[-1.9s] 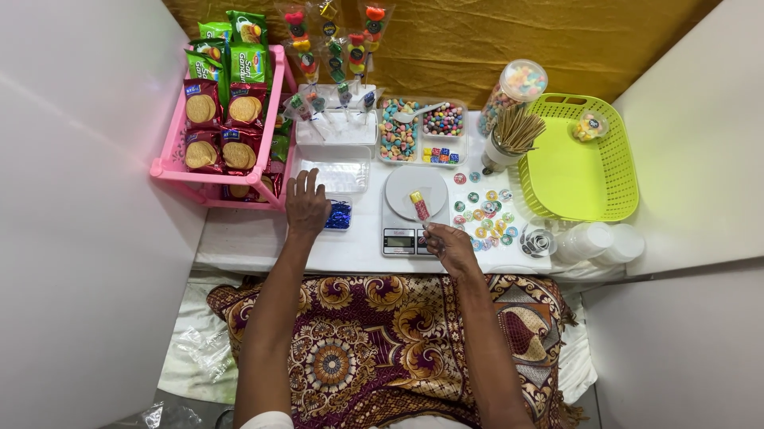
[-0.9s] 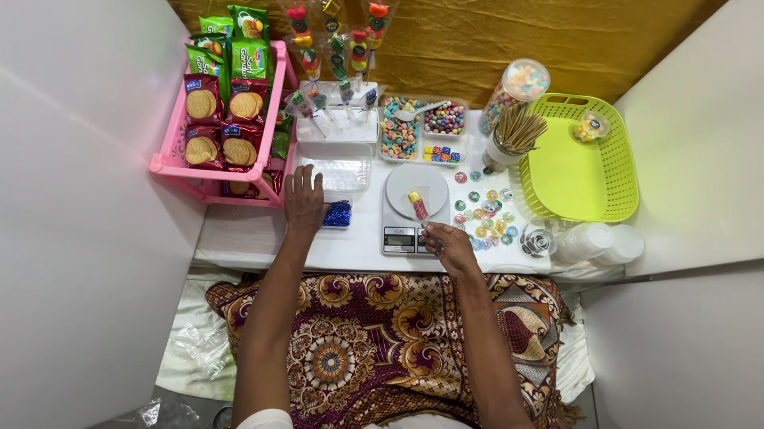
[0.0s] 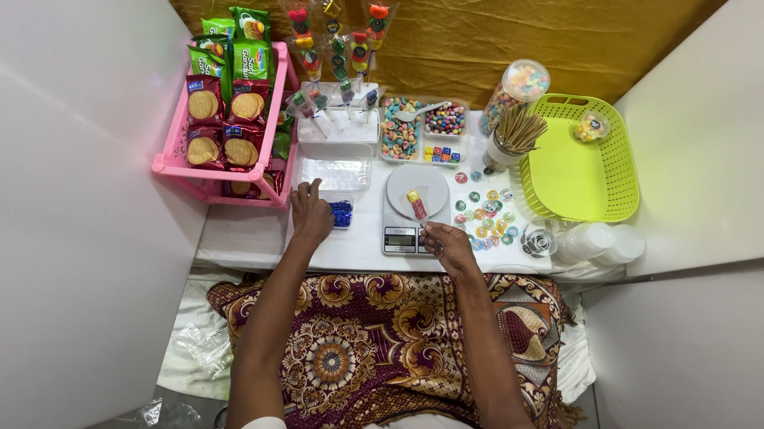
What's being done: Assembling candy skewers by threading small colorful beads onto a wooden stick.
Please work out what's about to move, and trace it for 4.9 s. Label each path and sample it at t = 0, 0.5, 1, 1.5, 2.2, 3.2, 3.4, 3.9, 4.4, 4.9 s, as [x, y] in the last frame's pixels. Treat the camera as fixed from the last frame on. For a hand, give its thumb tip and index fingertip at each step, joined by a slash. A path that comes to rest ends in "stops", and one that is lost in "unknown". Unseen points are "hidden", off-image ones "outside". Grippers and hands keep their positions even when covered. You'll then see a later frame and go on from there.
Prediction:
wrapped candy skewer with yellow and pink beads: [419, 210] [417, 211] [419, 210] [421, 199] [417, 191] [414, 194] [414, 194] [419, 191] stops
blue twist tie: hidden hidden [341, 188] [391, 199] [419, 203] [421, 203] stops
left hand: [329, 216]/[325, 211] [329, 207]/[329, 206] [334, 194]/[334, 194] [382, 205]/[387, 201] [415, 208]/[420, 205] stops
right hand: [428, 228]/[425, 225] [426, 229]/[422, 226] [427, 228]/[423, 223] [428, 216]/[424, 211] [424, 207]/[425, 199] [421, 210]/[424, 201] [422, 210]/[424, 203] [427, 208]/[428, 203] [428, 210]/[428, 206] [432, 209]/[433, 202]

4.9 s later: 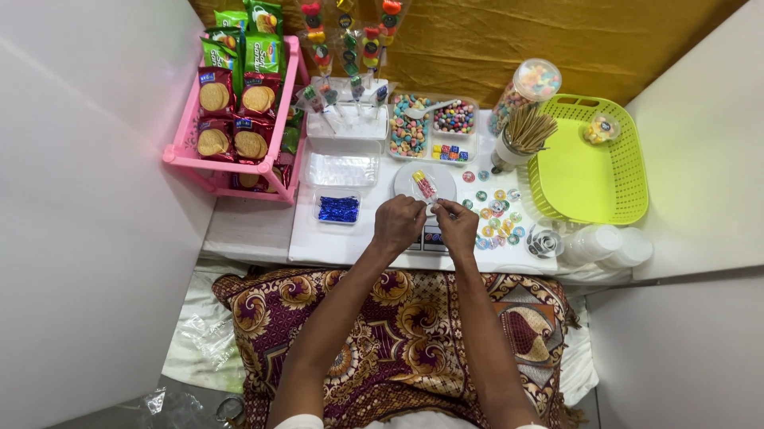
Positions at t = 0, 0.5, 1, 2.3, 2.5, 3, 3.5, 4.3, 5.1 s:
wrapped candy skewer with yellow and pink beads: [427, 191] [433, 187] [432, 187] [434, 183] [433, 184] [436, 188] [432, 186] [436, 187] [430, 208]
left hand: [423, 206]/[421, 206] [426, 208]/[423, 207] [429, 204]/[431, 205] [435, 201]/[434, 194] [436, 202]/[435, 195] [445, 205]/[440, 202] [441, 195]/[438, 203] [433, 208]/[435, 204] [427, 198]/[430, 197]

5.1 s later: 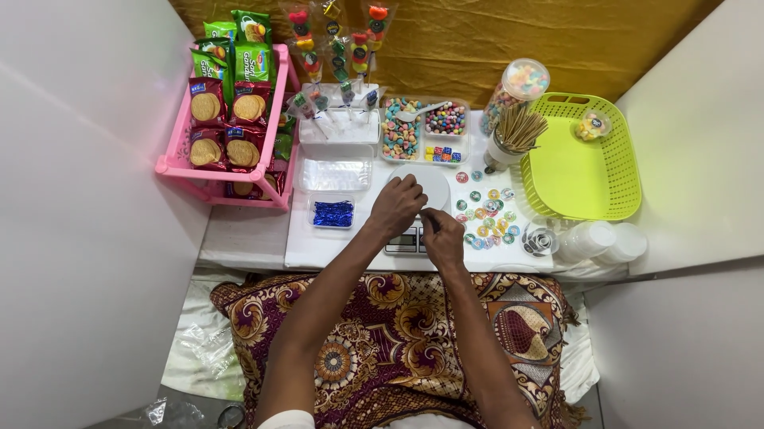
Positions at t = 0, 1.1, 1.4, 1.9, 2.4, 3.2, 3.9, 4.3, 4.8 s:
wrapped candy skewer with yellow and pink beads: [421, 210] [422, 194] [421, 195] [418, 196] [416, 198] [427, 188] [422, 189] stops
left hand: [418, 200]/[421, 199] [383, 162]/[375, 152] [421, 201]/[431, 199] [426, 194]/[443, 195] [424, 200]/[429, 203] [429, 201]/[428, 203] [423, 205]/[425, 203] stops
right hand: [426, 216]/[420, 211] [431, 211]/[429, 206] [430, 210]/[430, 206] [428, 212]/[429, 209] [425, 213]/[426, 210] [435, 204]/[435, 200] stops

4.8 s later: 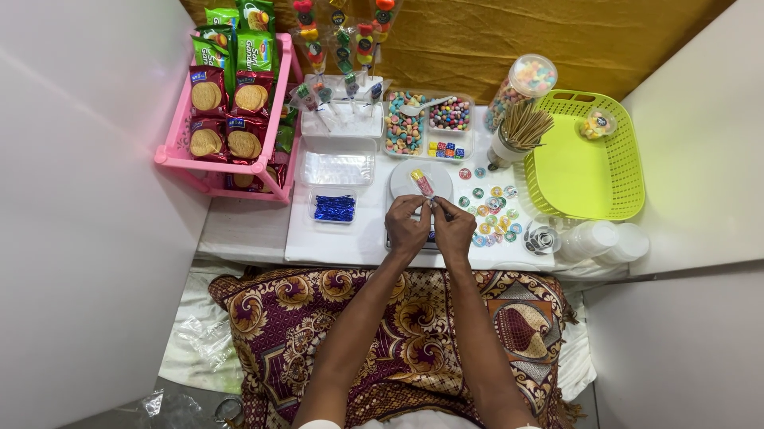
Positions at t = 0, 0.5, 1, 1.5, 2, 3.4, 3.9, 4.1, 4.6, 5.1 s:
wrapped candy skewer with yellow and pink beads: [426, 188] [425, 189] [426, 187] [428, 186] [430, 187] [426, 185] [425, 186] [425, 185] [412, 192] [409, 190]
blue twist tie: [431, 199] [431, 200] [431, 199] [432, 199] [432, 199] [435, 194] [435, 194] [435, 194] [421, 195] [414, 198]
left hand: [426, 204]/[430, 202] [426, 204]/[430, 203] [432, 202]/[433, 201] [439, 202]/[438, 201] [422, 206]/[424, 197] [437, 197]/[437, 195] [438, 197]/[436, 197] [437, 196]/[436, 196] [419, 199]/[418, 198] [416, 194]/[412, 196]
right hand: [435, 206]/[435, 197] [435, 206]/[434, 199] [438, 203]/[434, 198] [440, 204]/[436, 199] [442, 205]/[439, 197] [438, 201]/[437, 200] [436, 204]/[434, 210] [435, 202]/[434, 207] [437, 191]/[435, 186] [421, 196]/[414, 194]

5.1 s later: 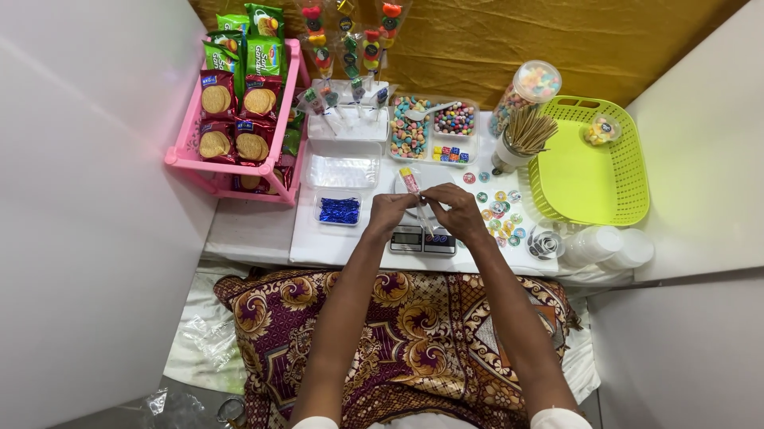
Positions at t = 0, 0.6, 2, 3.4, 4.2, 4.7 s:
wrapped candy skewer with yellow and pink beads: [414, 192] [423, 190] [425, 192] [425, 187] stops
blue twist tie: [419, 199] [424, 199] [426, 200] [432, 198] [435, 201] [438, 194]
right hand: [427, 197]/[420, 195] [430, 197]/[431, 196] [438, 200]/[433, 199] [446, 199]/[438, 187] [440, 204]/[439, 211] [447, 192]/[441, 188]

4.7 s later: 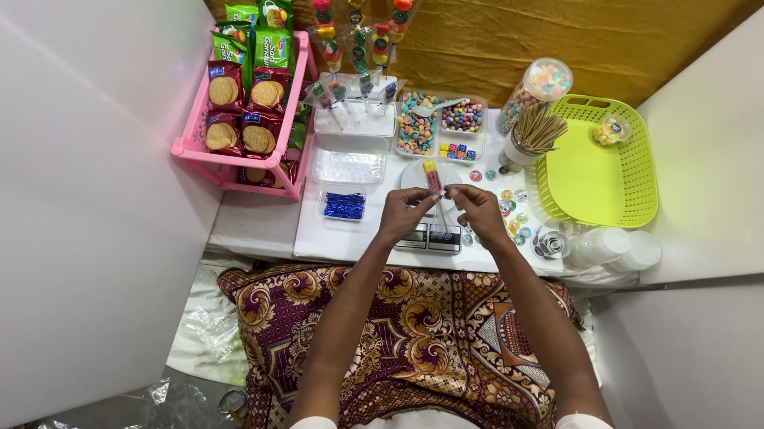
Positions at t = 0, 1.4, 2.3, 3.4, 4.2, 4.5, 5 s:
left hand: [436, 201]/[435, 199] [415, 181]/[412, 176] [412, 180]/[407, 174] [432, 235]/[405, 190] [411, 198]/[383, 175] [384, 166]/[389, 165] [404, 170]/[404, 171]
right hand: [452, 193]/[446, 188] [450, 204]/[443, 206] [456, 210]/[452, 209] [464, 205]/[462, 205] stops

